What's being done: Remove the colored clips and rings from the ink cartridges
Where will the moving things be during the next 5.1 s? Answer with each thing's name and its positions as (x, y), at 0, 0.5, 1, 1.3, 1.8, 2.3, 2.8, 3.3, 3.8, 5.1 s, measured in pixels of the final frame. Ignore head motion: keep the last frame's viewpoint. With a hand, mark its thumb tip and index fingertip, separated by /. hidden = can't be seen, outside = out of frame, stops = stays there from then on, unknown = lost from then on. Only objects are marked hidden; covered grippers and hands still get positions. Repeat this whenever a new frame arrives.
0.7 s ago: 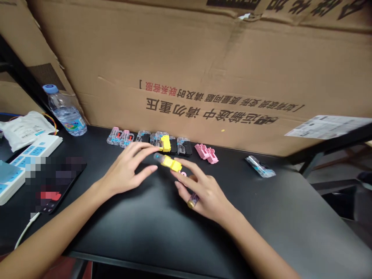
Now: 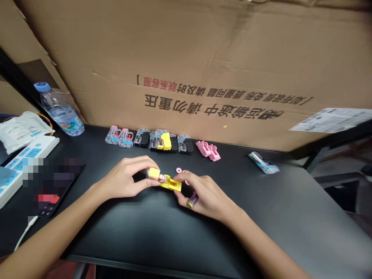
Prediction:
purple screwdriver with gold cap: (192, 200) (214, 189) (200, 185) (198, 182) (199, 182) (200, 182) (205, 180) (193, 183) (203, 179) (198, 181)
clear cartridge with yellow cap: (155, 175) (151, 180) (154, 183) (156, 183) (155, 182) (159, 189) (157, 184) (143, 170) (150, 174) (152, 179)
yellow plastic clip: (171, 184) (169, 188) (171, 191) (171, 191) (170, 189) (173, 192) (172, 190) (163, 181) (165, 172) (166, 172)
left hand: (158, 180)/(158, 173) (162, 192)/(159, 181) (165, 198)/(166, 184) (166, 197)/(169, 183) (164, 196)/(169, 181) (166, 200)/(174, 183) (167, 198)/(174, 174) (158, 186)/(158, 174) (161, 179)/(164, 168) (161, 185)/(165, 169)
right hand: (179, 188)/(176, 181) (194, 174)/(183, 173) (177, 173)/(182, 188) (176, 171)/(174, 186) (177, 171)/(173, 185) (176, 170)/(173, 186) (182, 166)/(178, 179) (176, 177)/(173, 184) (183, 171)/(179, 178) (177, 168)/(175, 181)

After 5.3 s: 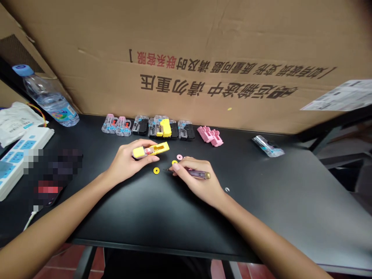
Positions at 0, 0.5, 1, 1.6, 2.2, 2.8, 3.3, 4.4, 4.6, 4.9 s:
purple screwdriver with gold cap: (194, 174) (182, 176) (198, 165) (224, 165) (187, 179) (189, 181) (218, 146) (223, 134) (228, 136) (183, 146)
clear cartridge with yellow cap: (140, 153) (138, 146) (138, 148) (148, 153) (159, 157) (164, 170) (137, 147) (144, 160) (140, 163) (135, 148)
yellow plastic clip: (160, 148) (159, 144) (158, 144) (166, 155) (168, 168) (170, 179) (200, 145) (213, 137) stops
small yellow ring: (156, 170) (158, 171) (174, 169) (178, 165) stops
left hand: (158, 157)/(154, 145) (155, 150)/(145, 145) (154, 150)/(145, 148) (158, 160)/(157, 153) (162, 168)/(161, 158) (161, 173)/(163, 164) (146, 151)/(145, 124) (149, 161)/(149, 150) (145, 161)/(143, 149) (149, 164)/(137, 165)
right hand: (172, 163)/(172, 176) (163, 171)/(162, 178) (181, 153)/(181, 169) (208, 147)/(195, 145) (172, 172)/(165, 172) (173, 169)/(174, 176) (207, 140)/(205, 146) (216, 130)/(215, 135) (221, 129)/(218, 129) (177, 140)/(175, 127)

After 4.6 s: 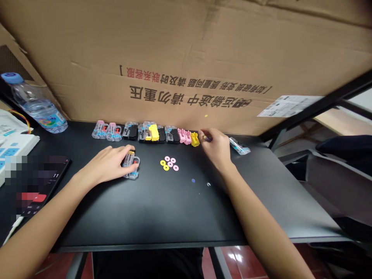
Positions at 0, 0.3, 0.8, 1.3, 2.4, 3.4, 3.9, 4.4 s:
purple screwdriver with gold cap: (206, 139) (170, 149) (163, 143) (177, 147) (182, 176) (178, 168) (199, 159) (188, 167)
clear cartridge with yellow cap: (131, 165) (127, 150) hidden hidden (96, 145) stops
clear cartridge with yellow cap: (146, 131) (146, 131) (146, 130) (154, 128) (148, 160) (142, 164) stops
yellow plastic clip: (154, 133) (154, 133) (154, 131) (163, 131) (165, 163) (157, 170) stops
left hand: (136, 163)/(133, 152) (140, 166)/(128, 167) (113, 148)/(101, 156) (122, 149)/(120, 134) (150, 168)/(155, 159) (153, 177)/(151, 166) stops
right hand: (200, 133)/(198, 133) (164, 143)/(162, 132) (158, 137)/(156, 131) (170, 137)/(167, 131) (171, 171)/(168, 166) (172, 163)/(165, 161) (189, 155)/(176, 154) (175, 161)/(175, 177)

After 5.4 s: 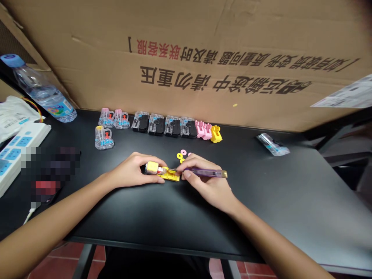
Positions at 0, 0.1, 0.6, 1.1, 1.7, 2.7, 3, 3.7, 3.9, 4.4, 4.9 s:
purple screwdriver with gold cap: (203, 172) (204, 175) (205, 170) (205, 185) (205, 179) (204, 179) (195, 179) (191, 178) (191, 180) (189, 179) (187, 175)
clear cartridge with yellow cap: (153, 168) (152, 168) (154, 171) (154, 171) (153, 169) (153, 158) (145, 145) (163, 159) (164, 156) (166, 155) (162, 155)
yellow plastic clip: (171, 175) (170, 175) (172, 177) (170, 176) (171, 172) (169, 162) (163, 149) (178, 166) (175, 166) (172, 166) (170, 164)
small yellow ring: hidden hidden hidden hidden (164, 177) (166, 173) (173, 168) hidden hidden hidden hidden
left hand: (164, 182)/(167, 168) (164, 182)/(166, 168) (164, 184)/(170, 167) (164, 184)/(169, 169) (164, 181)/(168, 166) (161, 167)/(161, 156) (156, 155)/(152, 143) (163, 169)/(162, 163) (161, 165)/(163, 159) (160, 164)/(162, 152) (159, 165)/(161, 150)
right hand: (183, 169)/(178, 173) (183, 171)/(177, 175) (183, 163)/(179, 171) (183, 180)/(174, 186) (181, 171)/(175, 181) (181, 172)/(177, 179) (178, 174)/(173, 177) (177, 171)/(171, 166) (178, 171)/(169, 169) (179, 170)/(168, 168) (181, 167)/(167, 164)

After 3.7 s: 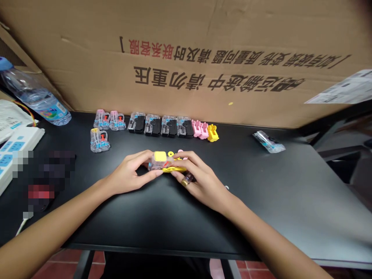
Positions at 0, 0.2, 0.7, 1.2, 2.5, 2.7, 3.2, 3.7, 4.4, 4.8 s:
purple screwdriver with gold cap: (188, 179) (188, 181) (186, 180) (185, 176) (193, 181) (193, 180) (189, 180) (189, 183) (191, 186) (190, 186)
clear cartridge with yellow cap: (159, 160) (161, 158) (162, 157) (158, 157) (161, 169) (162, 168) (160, 168) (163, 171) (163, 176) (160, 181)
yellow plastic clip: (174, 167) (171, 168) (169, 168) (167, 165) (173, 173) (173, 175) (171, 176) (171, 177) (175, 182) (177, 180)
left hand: (160, 171)/(159, 164) (158, 167)/(160, 161) (157, 165)/(159, 154) (156, 167)/(158, 151) (159, 173)/(159, 166) (159, 174)/(159, 166) (159, 175)/(158, 166) (160, 178)/(158, 168) (158, 180)/(161, 173) (155, 182)/(158, 178)
right hand: (174, 172)/(168, 168) (175, 173)/(166, 171) (177, 171)/(165, 169) (179, 168)/(164, 165) (180, 172)/(173, 169) (178, 173)/(172, 171) (175, 172)/(171, 172) (176, 173)/(172, 174) (177, 174)/(178, 183) (175, 175)/(174, 181)

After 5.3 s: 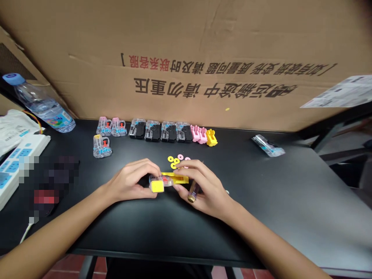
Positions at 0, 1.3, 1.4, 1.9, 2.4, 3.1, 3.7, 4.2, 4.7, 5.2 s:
purple screwdriver with gold cap: (194, 191) (235, 153) (242, 144) (223, 145) (219, 151) (218, 159) (201, 180) (206, 176) (192, 189) (202, 186)
clear cartridge with yellow cap: (159, 184) (153, 167) (152, 165) (145, 163) (143, 157) (117, 144) hidden hidden (115, 147) (115, 147)
yellow plastic clip: (178, 178) (214, 140) (226, 136) (215, 138) (213, 134) stops
clear cartridge with black clip: (137, 129) (137, 129) (137, 129) (137, 129) (137, 129) (137, 129) (138, 129) (136, 149) (153, 161) (164, 173)
left hand: (159, 188)/(160, 180) (149, 171)/(153, 158) (149, 170)/(153, 149) (146, 162)/(151, 148) (149, 165)/(152, 164) (124, 158)/(127, 157) (131, 150)/(141, 136) (140, 157)/(139, 136) (154, 173)/(159, 142) (154, 185)/(164, 150)
right hand: (176, 183)/(172, 174) (215, 143)/(215, 143) (227, 138)/(228, 138) (210, 144)/(214, 133) (209, 143)/(206, 145) (201, 149)/(200, 154) (185, 169)/(176, 168) (190, 167)/(182, 166) (183, 173)/(168, 165) (183, 175)/(180, 165)

